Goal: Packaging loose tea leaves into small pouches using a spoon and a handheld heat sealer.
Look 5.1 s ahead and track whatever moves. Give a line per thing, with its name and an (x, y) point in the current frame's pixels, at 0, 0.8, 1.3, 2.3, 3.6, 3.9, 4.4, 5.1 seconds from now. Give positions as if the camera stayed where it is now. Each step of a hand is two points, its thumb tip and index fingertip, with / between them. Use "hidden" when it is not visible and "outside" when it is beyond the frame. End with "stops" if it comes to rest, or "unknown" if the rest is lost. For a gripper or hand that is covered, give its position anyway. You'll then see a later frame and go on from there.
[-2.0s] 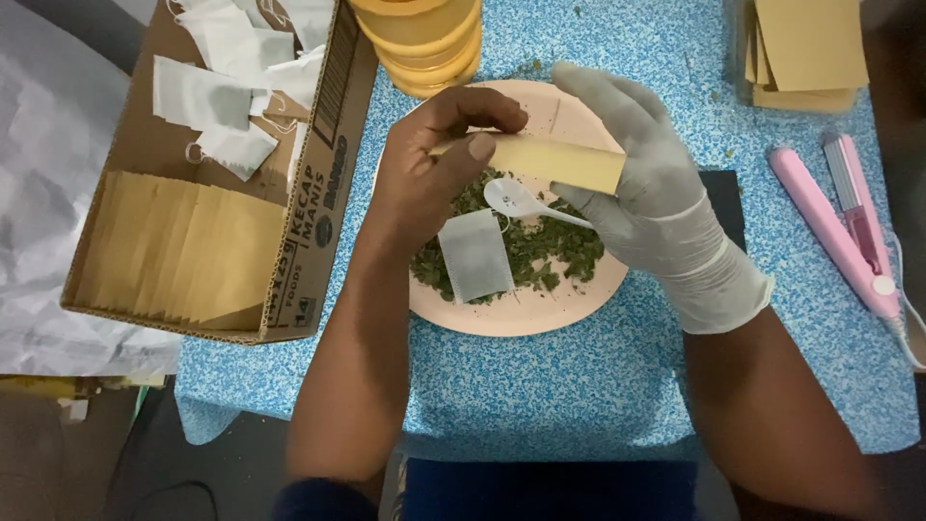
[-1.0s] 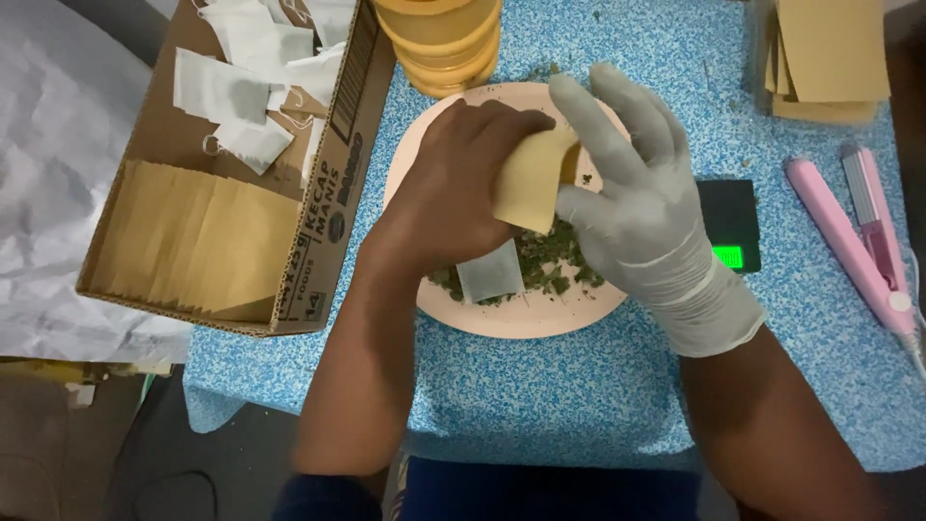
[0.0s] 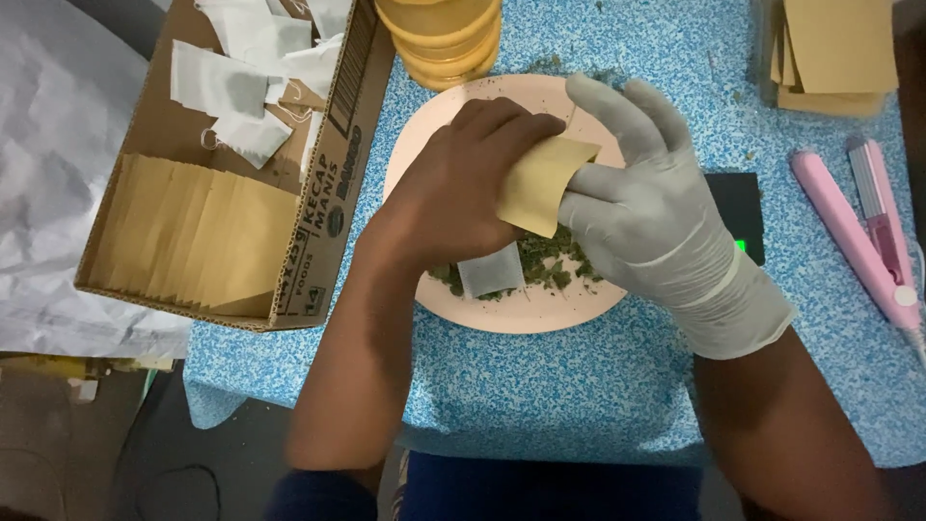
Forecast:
brown paper pouch: (538, 182) (530, 189) (470, 169) (459, 171) (465, 172) (466, 172) (475, 166) (502, 170)
white filled tea bag: (491, 268) (491, 268) (491, 268) (483, 265) (501, 250) (498, 265) (577, 180) (541, 185)
left hand: (526, 219)/(559, 132) (537, 218)/(550, 170) (483, 199)/(487, 120) (479, 196)/(473, 129) (481, 201)/(477, 128) (474, 206)/(477, 128) (485, 202)/(482, 116) (515, 208)/(514, 110)
right hand: (614, 184)/(585, 217) (582, 192)/(567, 223) (582, 159)/(558, 142) (509, 221)/(513, 216) (541, 241)/(531, 220) (540, 229)/(538, 225) (637, 152)/(627, 142) (619, 142)/(608, 126)

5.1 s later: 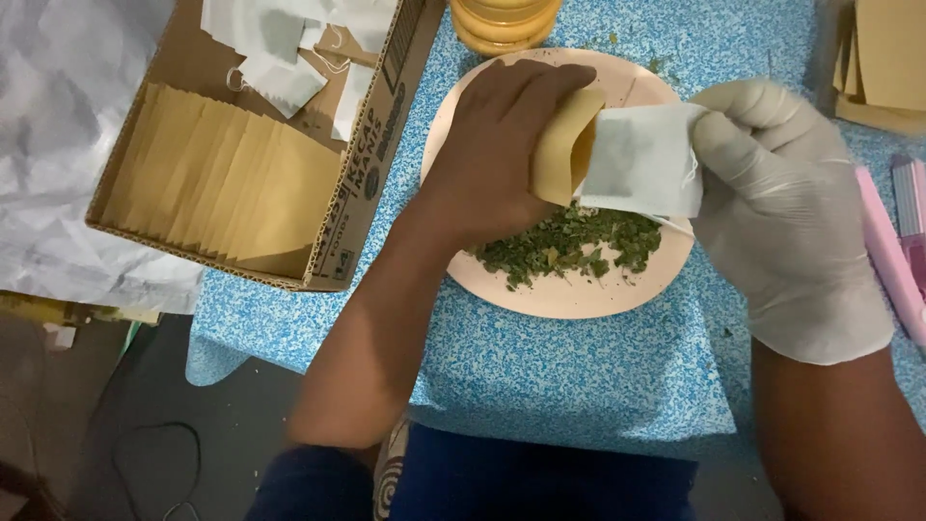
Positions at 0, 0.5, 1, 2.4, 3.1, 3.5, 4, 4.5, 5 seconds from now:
brown paper pouch: (561, 145) (564, 151) (569, 152) (584, 160) (586, 164) (585, 167) (589, 175) (596, 181) (572, 164)
white filled tea bag: (642, 159) (633, 156) (622, 165) (631, 167) (628, 164) (624, 168) (629, 170) (630, 183) (608, 163)
left hand: (566, 187)/(589, 80) (559, 202)/(588, 86) (563, 192)/(586, 85) (555, 201)/(595, 96) (562, 215)/(601, 100) (557, 209)/(599, 108) (571, 218)/(614, 111) (599, 219)/(627, 116) (581, 201)/(602, 117)
right hand: (708, 125)/(692, 108) (699, 130)/(688, 115) (658, 139)/(653, 133) (624, 148)/(643, 130) (616, 155)/(641, 143) (602, 160)/(629, 147) (619, 169)/(652, 117) (618, 176)/(638, 109) (673, 161)/(698, 103)

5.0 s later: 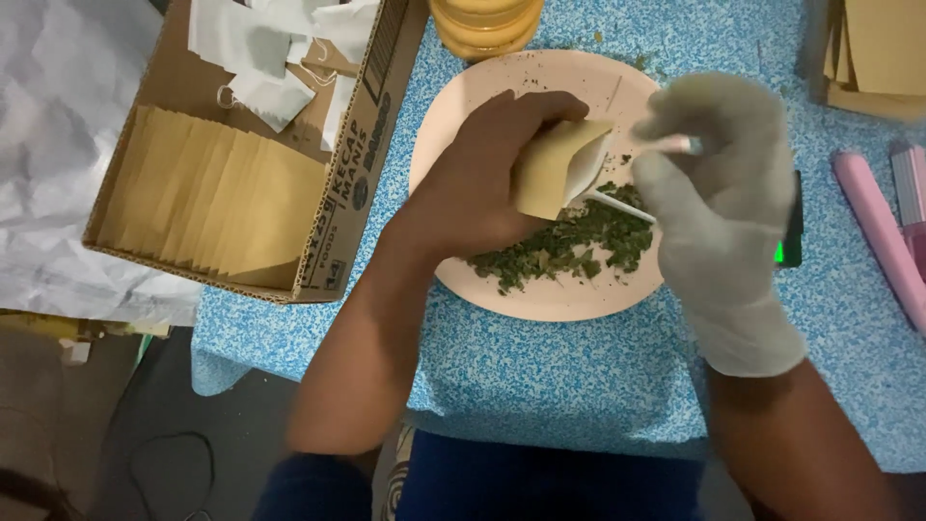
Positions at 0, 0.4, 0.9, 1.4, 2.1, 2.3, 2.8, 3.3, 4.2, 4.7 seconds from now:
brown paper pouch: (553, 168) (547, 190) (549, 208) (556, 224) (570, 194) (581, 176) (576, 183) (568, 203) (567, 205) (560, 184)
white filled tea bag: (583, 168) (580, 192) (575, 224) hidden hidden hidden hidden hidden hidden (590, 189)
left hand: (564, 205)/(579, 120) (550, 234)/(593, 141) (570, 256)/(609, 171) (568, 267)/(602, 206) (515, 215)/(587, 128) (501, 167)/(560, 118) (495, 184)/(571, 115) (541, 238)/(595, 135) (553, 248)/(592, 147) (558, 226)/(582, 125)
right hand: (652, 162)/(670, 104) (579, 174)/(583, 195) (556, 211)/(591, 212) (580, 191)/(605, 213) (647, 172)/(654, 210) (612, 166)/(600, 139) (611, 186)/(632, 195) (653, 188)/(645, 216) (586, 207)/(616, 211) (660, 183)/(643, 186)

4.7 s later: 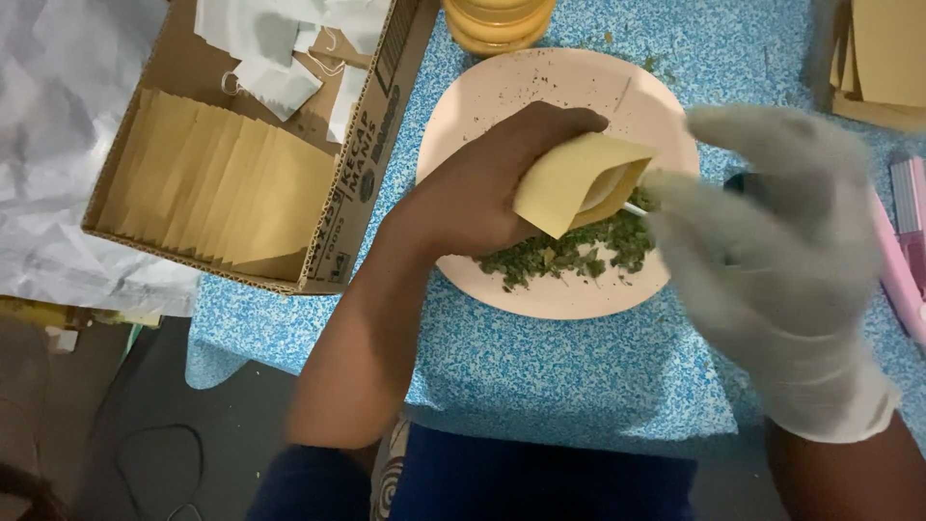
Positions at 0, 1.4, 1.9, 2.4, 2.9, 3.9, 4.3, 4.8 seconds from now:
brown paper pouch: (573, 182) (578, 199) (585, 205) (610, 168) (616, 169) (611, 171) (612, 178) (595, 179)
left hand: (569, 224)/(598, 125) (571, 254)/(613, 155) (544, 236)/(610, 140) (519, 143)/(538, 134) (528, 138)/(545, 131) (518, 138)/(535, 138) (527, 139)/(533, 147) (482, 117)/(504, 56)
right hand: (678, 184)/(662, 186) (588, 228)/(609, 233) (600, 243)/(630, 260) (629, 219)/(631, 183) (623, 229)/(631, 168) (628, 236)/(623, 193) (638, 237)/(624, 190) (639, 237)/(617, 198)

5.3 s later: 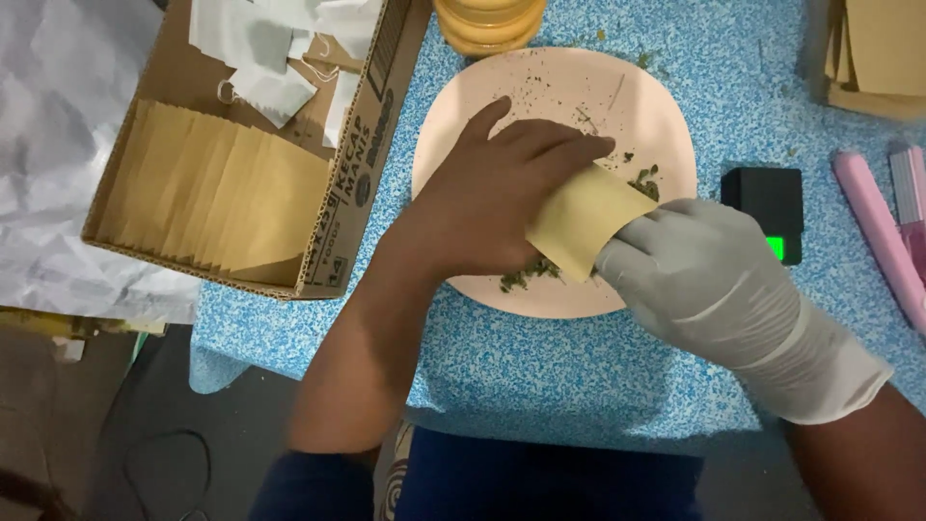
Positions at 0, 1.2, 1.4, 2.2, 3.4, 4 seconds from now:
brown paper pouch: (584, 217) (591, 224) (594, 224) (587, 217) (598, 122) (579, 171)
left hand: (542, 251)/(608, 148) (537, 262)/(612, 170) (572, 267)/(620, 170) (557, 261)/(615, 166) (618, 194)/(564, 46) (571, 150)/(567, 146)
right hand: (655, 243)/(636, 279) (630, 232)/(624, 268) (642, 229)/(642, 278) (628, 228)/(630, 260) (637, 153)/(640, 132) (644, 152)/(640, 130)

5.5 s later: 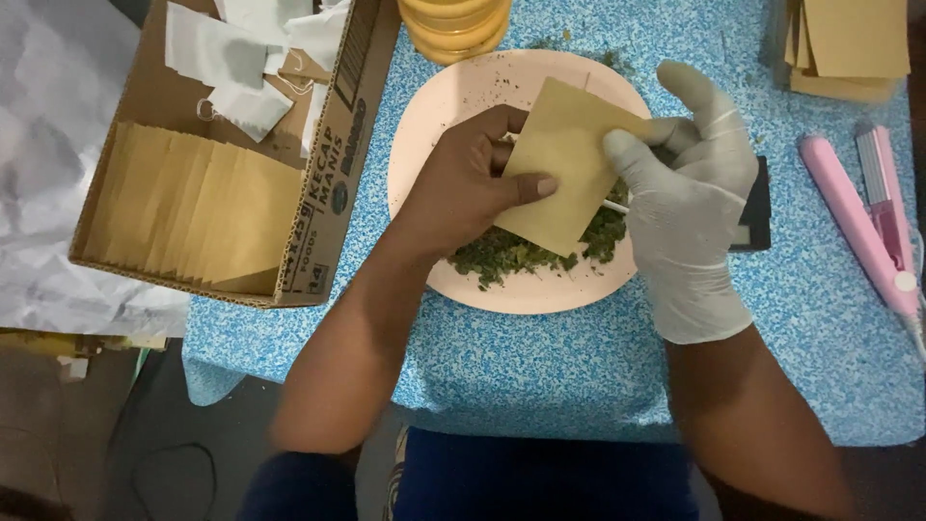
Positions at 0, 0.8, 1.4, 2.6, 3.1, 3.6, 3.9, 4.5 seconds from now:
brown paper pouch: (570, 165) (556, 129) (546, 144) (530, 171) (563, 163) (686, 153) (698, 139) (662, 153)
pink handheld heat sealer: (865, 220) (865, 220) (865, 220) (865, 220) (864, 204) (924, 155) (858, 126) (738, 142)
left hand: (555, 180)/(551, 139) (548, 156)/(533, 104) (532, 132)/(527, 102) (528, 144)/(522, 140) (578, 135)/(564, 104) (698, 133)/(686, 98) (713, 117)/(700, 96) (667, 130)/(669, 113)
right hand: (613, 137)/(668, 72) (570, 167)/(628, 74) (579, 159)/(627, 83) (669, 138)/(709, 74) (824, 201)/(899, 171) (895, 185)/outside (819, 153)/(822, 86) (714, 170)/(753, 95)

